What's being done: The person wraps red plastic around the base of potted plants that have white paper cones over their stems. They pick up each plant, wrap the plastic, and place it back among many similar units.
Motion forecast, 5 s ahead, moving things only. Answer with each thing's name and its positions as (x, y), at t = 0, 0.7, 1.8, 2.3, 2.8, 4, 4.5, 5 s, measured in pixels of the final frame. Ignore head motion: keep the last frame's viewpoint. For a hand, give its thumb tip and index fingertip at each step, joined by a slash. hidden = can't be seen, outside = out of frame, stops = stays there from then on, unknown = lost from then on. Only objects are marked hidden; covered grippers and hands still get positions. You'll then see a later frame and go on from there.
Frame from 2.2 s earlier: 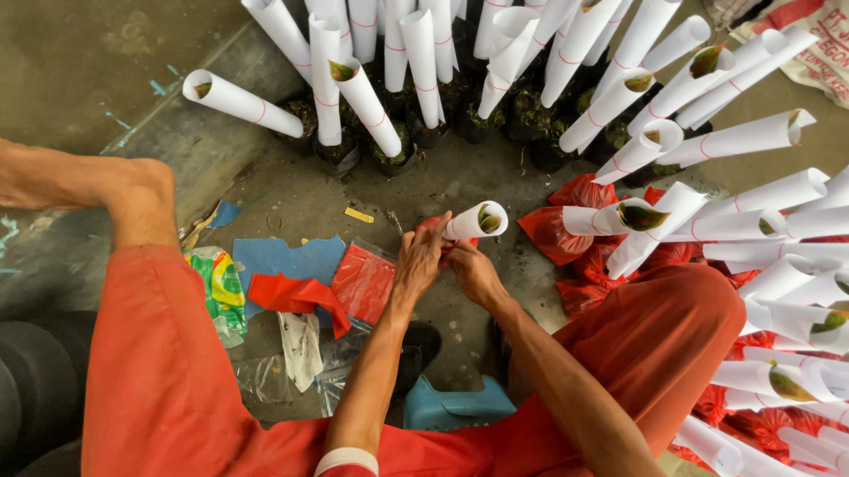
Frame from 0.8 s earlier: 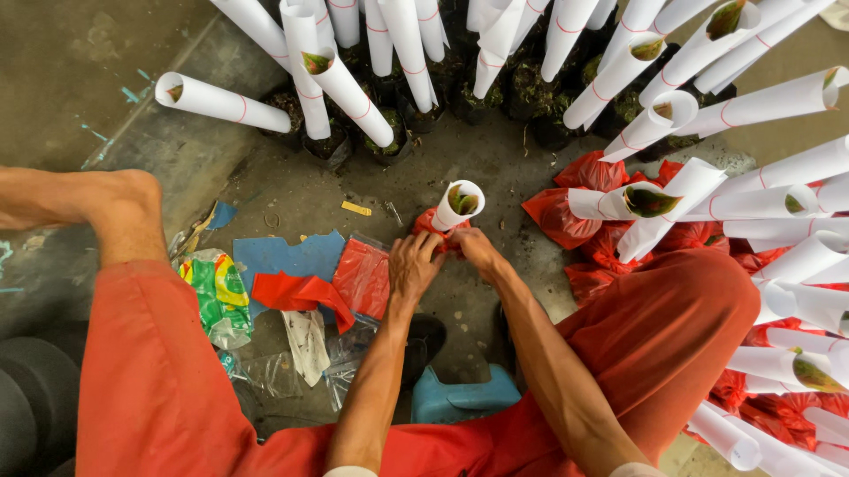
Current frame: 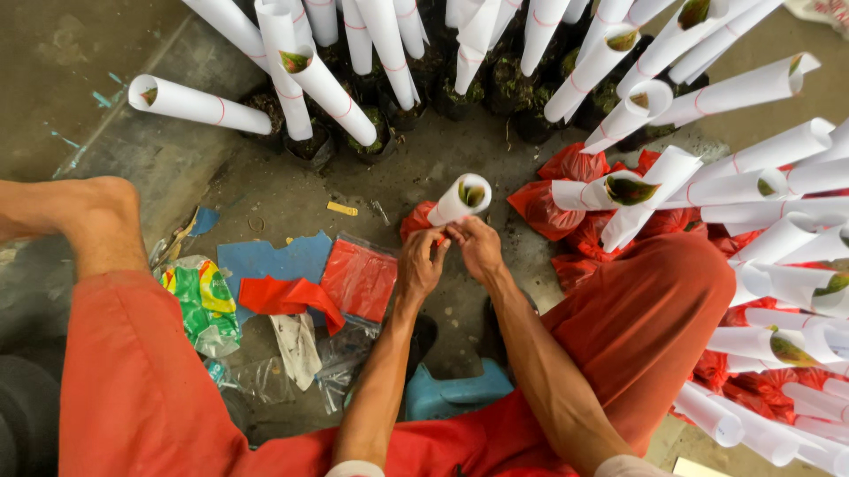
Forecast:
paper-sleeved plant in red bag: (454, 205) (444, 195) (518, 191) (489, 185) (488, 186) (457, 208) (456, 202) (485, 188)
left hand: (447, 241)/(439, 236) (436, 233)/(422, 228) (431, 240)/(452, 230) (435, 234)/(440, 229) (437, 223)/(435, 217) (439, 243)/(428, 234) (427, 240)/(421, 236) (430, 240)/(419, 240)
right hand: (463, 222)/(458, 220) (454, 221)/(459, 216) (463, 218)/(462, 217) (455, 223)/(451, 220) (452, 251)/(443, 236) (443, 229)/(448, 231) (448, 244)/(437, 233) (441, 246)/(431, 229)

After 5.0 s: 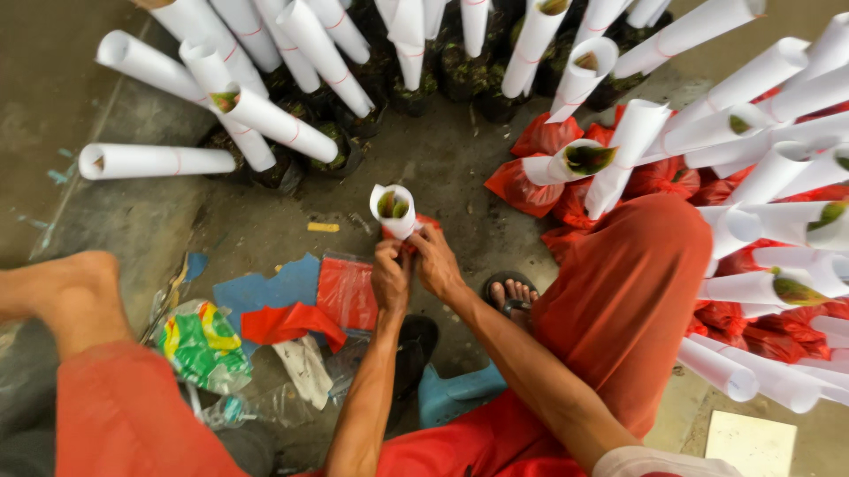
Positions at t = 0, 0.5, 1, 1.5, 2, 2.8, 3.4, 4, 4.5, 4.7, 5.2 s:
paper-sleeved plant in red bag: (397, 216) (429, 208) (422, 207) (403, 221) (413, 226) (594, 251) stops
red plastic bag: (292, 323) (292, 323) (292, 323) (292, 323) (292, 323) (292, 323) (280, 343) (267, 327) (306, 299) (296, 304) (322, 284)
clear packet of red bags: (348, 291) (348, 291) (348, 291) (348, 291) (348, 291) (353, 296) (354, 303) (328, 307) (309, 346) stops
left hand: (405, 249)/(393, 252) (407, 249)/(402, 241) (412, 243)/(407, 243) (406, 244)/(402, 251) (378, 279)/(353, 266) (368, 286)/(359, 287) (332, 313)/(330, 317) (282, 318)/(289, 317) (307, 288)/(316, 300) (193, 288)/(218, 292) outside
right hand: (417, 253)/(403, 239) (419, 242)/(406, 243) (417, 236)/(412, 235) (427, 226)/(427, 220) (394, 260)/(426, 218) (447, 256)/(462, 258) (383, 326)/(379, 316) (341, 289)/(351, 292) (336, 262)/(344, 272) (339, 256)/(339, 260) (349, 307)/(356, 303)

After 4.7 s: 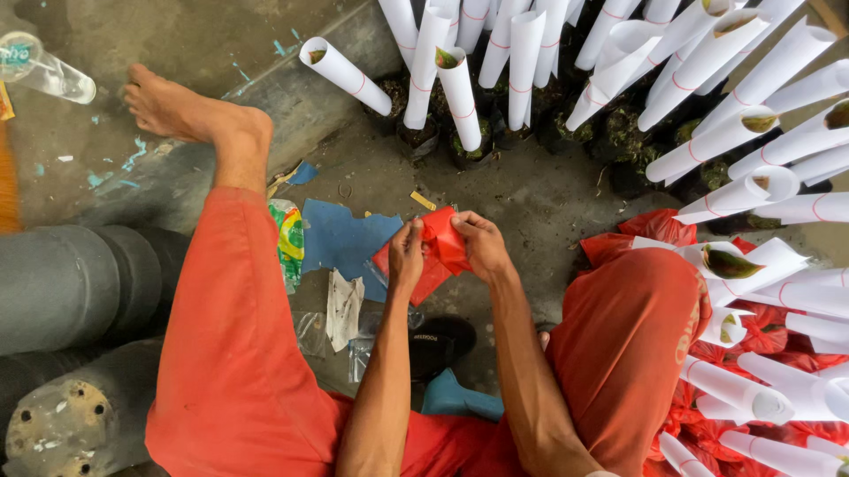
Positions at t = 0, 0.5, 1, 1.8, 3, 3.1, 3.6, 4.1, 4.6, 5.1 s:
red plastic bag: (443, 236) (474, 231) (472, 237) (473, 222) (464, 252) (469, 270) (466, 216) (453, 238) (357, 171) (397, 169)
red plastic bag: hidden hidden hidden (346, 246) (411, 209) (411, 209) (411, 209) (411, 209) (439, 206) (338, 254)
left hand: (355, 179)/(365, 193) (144, 88)/(163, 79) (154, 89)/(169, 82) (148, 81)/(164, 79) (154, 90)/(171, 87) (152, 91)/(169, 85) (152, 81)/(165, 77) (146, 79)/(137, 86) (258, 142)/(234, 131) (356, 192)/(355, 182)
right hand: (459, 222)/(457, 225) (444, 268)/(453, 267) (444, 286)/(455, 279) (519, 215)/(511, 211) (460, 240)/(468, 246) (460, 239)/(465, 249) (484, 245)/(494, 212) (496, 237)/(494, 232) (433, 226)/(431, 220) (392, 243)/(395, 220)

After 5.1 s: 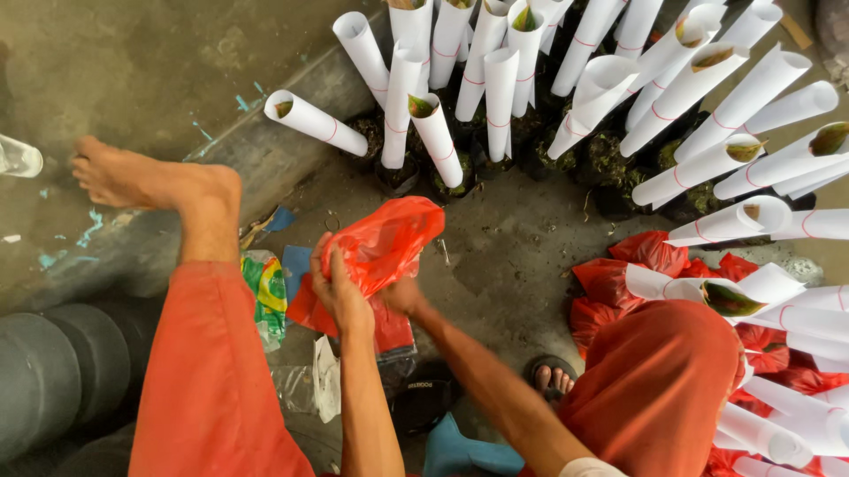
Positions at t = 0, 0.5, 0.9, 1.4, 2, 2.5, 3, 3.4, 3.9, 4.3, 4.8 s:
potted plant in white paper sleeve: (438, 143) (455, 136) (538, 219) (523, 226) (449, 293) (483, 239) (431, 254) (425, 248) (424, 264) (421, 248) (431, 224)
red plastic bag: (385, 242) (447, 271) (432, 276) (441, 283) (465, 255) (447, 268) (454, 273) (455, 267) (459, 272) (458, 260) (457, 271)
red plastic bag: (318, 302) (330, 290) stops
left hand: (337, 248)/(335, 236) (405, 260)/(411, 256) (416, 254)/(430, 249) (422, 264)/(436, 251) (422, 260)/(433, 256) (422, 259)/(424, 242) (435, 287)/(410, 288) (411, 278)/(390, 270) (431, 288)/(423, 282) (444, 298)/(442, 288) (451, 285)/(450, 260)
right hand: (375, 283)/(377, 258) (491, 187)/(483, 191) (512, 273)/(496, 277) (480, 278)/(464, 276) (476, 280)/(477, 285) (455, 281)/(450, 285) (473, 273)/(497, 259) (487, 262)/(487, 266) (475, 265)/(478, 269) (464, 285)/(461, 276) (472, 279)/(462, 273)

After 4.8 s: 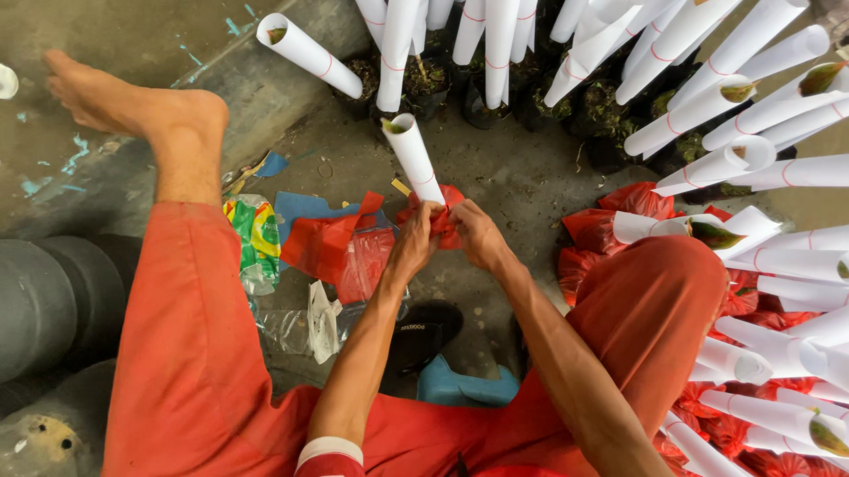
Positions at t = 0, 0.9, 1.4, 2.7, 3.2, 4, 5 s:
potted plant in white paper sleeve: (417, 166) (409, 178) (419, 181) (425, 180) (431, 189) (419, 208) (441, 203)
red plastic bag: (444, 219) (441, 215) (440, 222) (449, 224) (451, 225) (447, 232) (429, 236)
left hand: (438, 233)/(437, 207) (433, 235)/(422, 218) (430, 235)/(427, 230) (444, 236)/(438, 231) (433, 237)/(428, 224) (428, 249)/(416, 247) (423, 250)/(418, 255)
right hand: (460, 226)/(450, 220) (443, 226)/(444, 224) (440, 236)/(438, 244) (454, 234)/(455, 231) (449, 259)/(437, 248) (440, 255)/(436, 246) (449, 236)/(448, 238)

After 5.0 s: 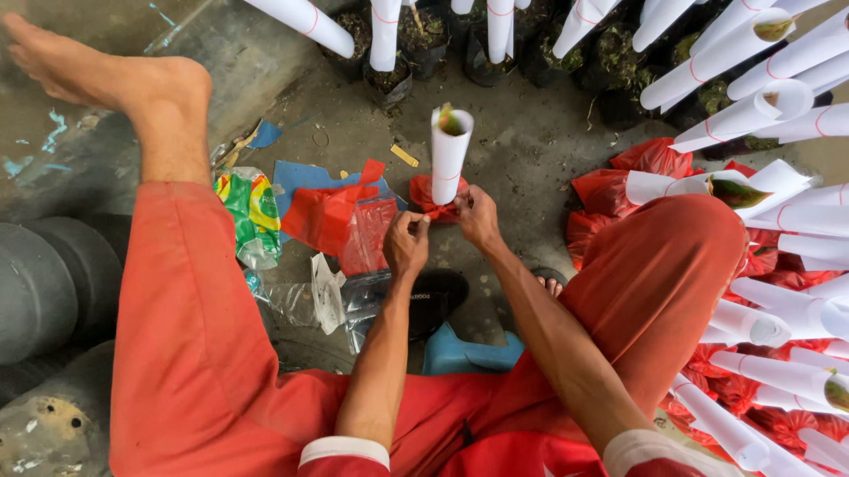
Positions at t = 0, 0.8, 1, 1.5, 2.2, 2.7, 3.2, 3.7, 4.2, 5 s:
potted plant in white paper sleeve: (447, 162) (602, 98) outside outside outside outside hidden hidden hidden hidden
red plastic bag: (435, 199) (504, 158) (675, 157) (669, 444) (706, 474) outside hidden hidden hidden hidden
red plastic bag: (324, 216) (360, 206) (385, 168) (478, 151) (473, 174) (528, 182) (488, 194) (489, 206) (508, 188) (487, 168)
left hand: (429, 214)/(424, 219) (378, 206)/(358, 196) (365, 179)/(364, 184) (463, 150)/(459, 145) (468, 159)/(466, 149) (508, 153)/(510, 148) (470, 132)/(461, 138) (469, 147)/(463, 147) (474, 144)/(459, 161) (436, 137)/(434, 145)
right hand: (457, 199)/(456, 201) (473, 189)/(521, 142) (570, 208)/(655, 142) (630, 472)/(674, 468) (671, 440)/outside (635, 264)/(637, 251) (496, 197)/(498, 204) (500, 181)/(497, 201) (528, 161)/(527, 183) (531, 176)/(548, 175)

